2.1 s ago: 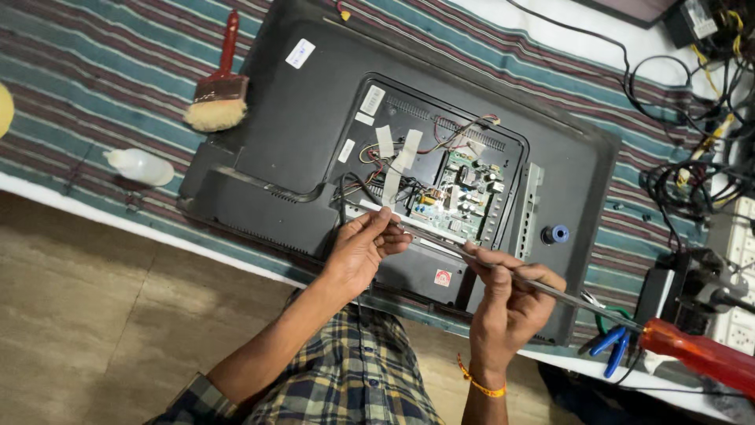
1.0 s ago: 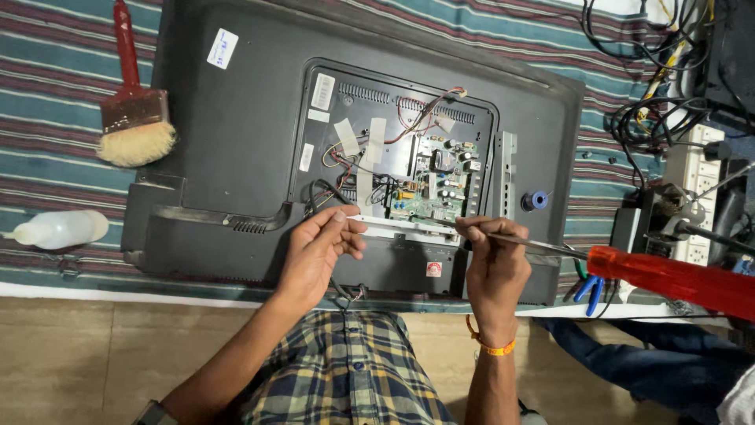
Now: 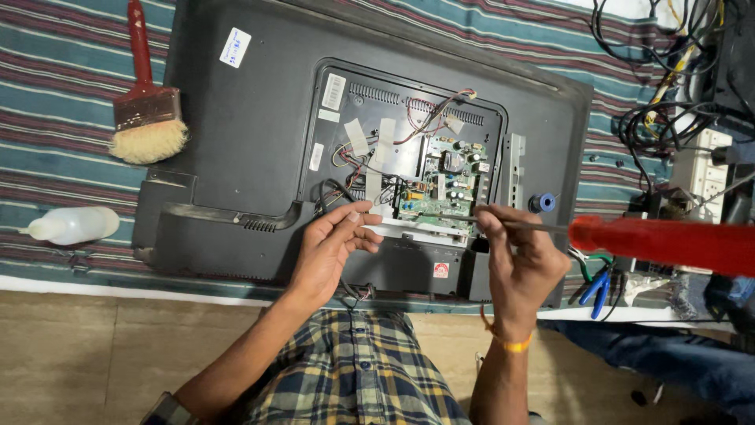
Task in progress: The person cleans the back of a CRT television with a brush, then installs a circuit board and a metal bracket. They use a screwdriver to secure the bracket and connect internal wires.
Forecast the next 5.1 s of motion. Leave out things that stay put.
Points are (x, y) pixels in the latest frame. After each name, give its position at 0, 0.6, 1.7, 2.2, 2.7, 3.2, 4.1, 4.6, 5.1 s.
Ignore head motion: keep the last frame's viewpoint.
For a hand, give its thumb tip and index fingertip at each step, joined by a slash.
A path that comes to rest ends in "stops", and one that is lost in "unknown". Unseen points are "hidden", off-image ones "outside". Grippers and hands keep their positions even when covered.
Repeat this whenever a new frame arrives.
long red-handled screwdriver: (550, 228) (534, 217) (504, 194) (502, 105) (670, 191) (611, 239) (629, 165) (616, 135) (621, 120)
left hand: (355, 218)/(370, 207) (360, 223)/(361, 221) (378, 222)/(382, 220) (364, 207)/(371, 202) (372, 204)/(381, 197) (388, 197)/(401, 200) (386, 207)/(405, 208) (394, 213)/(411, 217) (431, 146)/(442, 152)
right hand: (493, 213)/(499, 202) (475, 204)/(480, 200) (457, 199)/(459, 194) (442, 174)/(451, 160) (595, 173)/(592, 169) (535, 221)/(539, 221) (547, 153)/(557, 153) (531, 140)/(541, 138) (535, 128)/(545, 129)

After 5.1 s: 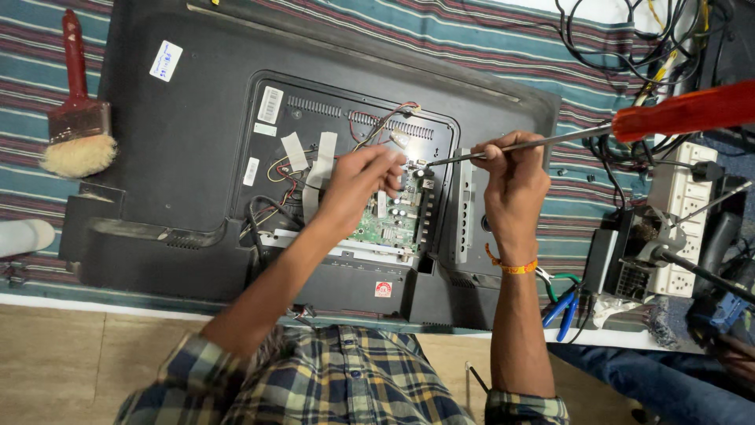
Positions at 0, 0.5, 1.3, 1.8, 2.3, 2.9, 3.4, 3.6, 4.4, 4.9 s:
long red-handled screwdriver: (578, 136) (542, 122) (541, 126) (535, 120) (534, 108) (541, 100) (587, 199) (556, 206) (542, 205) (556, 197)
left hand: (391, 158)/(404, 163) (411, 160)/(418, 163) (362, 151)/(376, 139) (317, 198)/(334, 184) (321, 201)/(337, 193) (350, 209)/(359, 202) (337, 188)/(350, 189) (337, 189)/(351, 190) (339, 191)/(354, 195) (319, 182)/(345, 185)
right hand: (492, 142)/(502, 143) (470, 142)/(479, 141) (472, 130)/(487, 114) (489, 118)/(493, 114) (490, 115)/(494, 115) (494, 125)/(496, 121) (516, 188)/(541, 181) (489, 197)/(510, 193) (476, 204)/(498, 197) (483, 185)/(501, 177)

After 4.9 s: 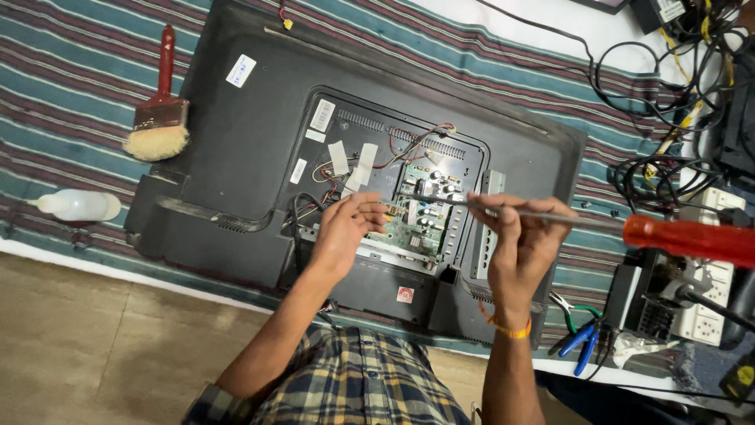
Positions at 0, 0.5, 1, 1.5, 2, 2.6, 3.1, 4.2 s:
long red-handled screwdriver: (580, 222) (543, 148) (525, 124) (509, 116) (504, 120) (504, 125) (557, 136) (625, 309)
left hand: (354, 193)/(377, 199) (347, 210)/(367, 224) (361, 212)/(384, 220) (371, 221)/(385, 213) (359, 217)/(376, 208) (344, 210)/(369, 204) (342, 206)/(354, 197) (377, 219)/(393, 219)
right hand: (511, 206)/(529, 200) (482, 153)/(497, 149) (474, 133)/(480, 120) (467, 120)/(488, 131) (465, 126)/(471, 119) (459, 146)/(468, 123) (489, 134)/(501, 129) (541, 276)/(567, 280)

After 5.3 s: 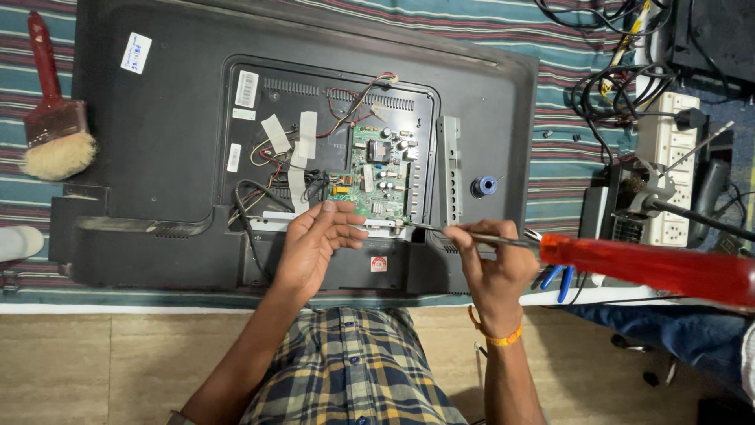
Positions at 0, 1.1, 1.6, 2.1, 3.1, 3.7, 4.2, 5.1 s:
long red-handled screwdriver: (525, 244) (510, 221) (516, 189) (500, 192) (595, 282) (576, 297) (593, 295) (471, 180)
silver metal bracket with port holes: (451, 172) (451, 172) (451, 172) (451, 172) (451, 172) (451, 172) (451, 172) (437, 163)
left hand: (328, 204)/(351, 210) (340, 212)/(359, 204) (310, 201)/(331, 200) (271, 203)/(293, 193) (345, 217)/(358, 219) (373, 221)/(387, 221) (392, 222)/(400, 230) (422, 180)/(416, 145)
right hand: (454, 225)/(474, 223) (450, 224)/(448, 203) (468, 189)/(468, 184) (450, 200)/(451, 193) (546, 259)/(556, 262) (515, 267)/(528, 269) (520, 264)/(537, 264) (460, 198)/(456, 193)

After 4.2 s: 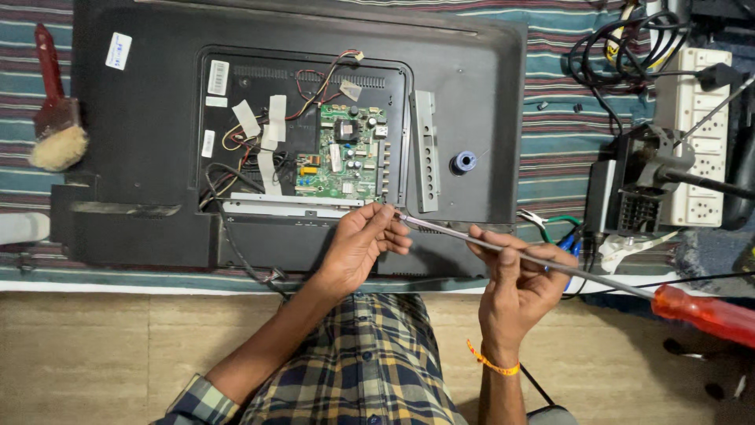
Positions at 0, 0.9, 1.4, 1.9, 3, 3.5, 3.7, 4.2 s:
long red-handled screwdriver: (596, 279) (475, 163) (477, 170) (453, 157) stops
silver metal bracket with port holes: (427, 151) (421, 143) (411, 135) (354, 138) (404, 145) (407, 143) (401, 139) (401, 138)
left hand: (384, 209)/(394, 217) (419, 165)/(409, 129) (406, 155)/(395, 135) (350, 163)/(345, 143) (403, 189)/(391, 144) (359, 183)/(360, 163) (362, 188)/(360, 172) (399, 207)/(384, 174)
right hand: (513, 246)/(533, 247) (462, 183)/(459, 179) (457, 184)/(465, 191) (441, 182)/(445, 175) (399, 146)/(412, 153) (405, 137)/(413, 132) (402, 143)/(413, 133) (400, 149)/(406, 147)

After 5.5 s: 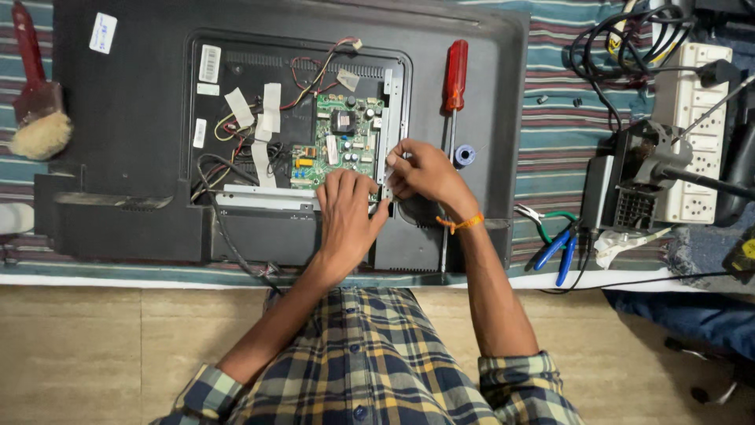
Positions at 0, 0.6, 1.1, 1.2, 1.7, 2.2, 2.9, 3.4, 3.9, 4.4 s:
long red-handled screwdriver: (452, 144) (452, 144) (452, 144) (452, 144) (452, 144) (452, 144) (456, 147) (625, 150) (523, 181) (492, 187)
silver metal bracket with port holes: (390, 132) (389, 130) (385, 132) (385, 132) (376, 133) (379, 136) (390, 130) (405, 126) stops
left hand: (385, 203)/(374, 189) (352, 199)/(343, 183) (364, 182)/(362, 166) (375, 139)/(367, 122) (385, 68)/(367, 70) (386, 66)/(366, 63) (374, 185)/(371, 157) (397, 175)/(401, 166) (406, 182)/(413, 173) (407, 177)/(406, 171)
right hand: (386, 159)/(390, 166) (395, 144)/(400, 125) (401, 149)/(390, 112) (404, 150)/(391, 112) (377, 155)/(375, 124) (395, 151)/(393, 114) (450, 166)/(445, 171) (527, 161)/(533, 158) (455, 180)/(458, 180) (424, 184)/(439, 185)

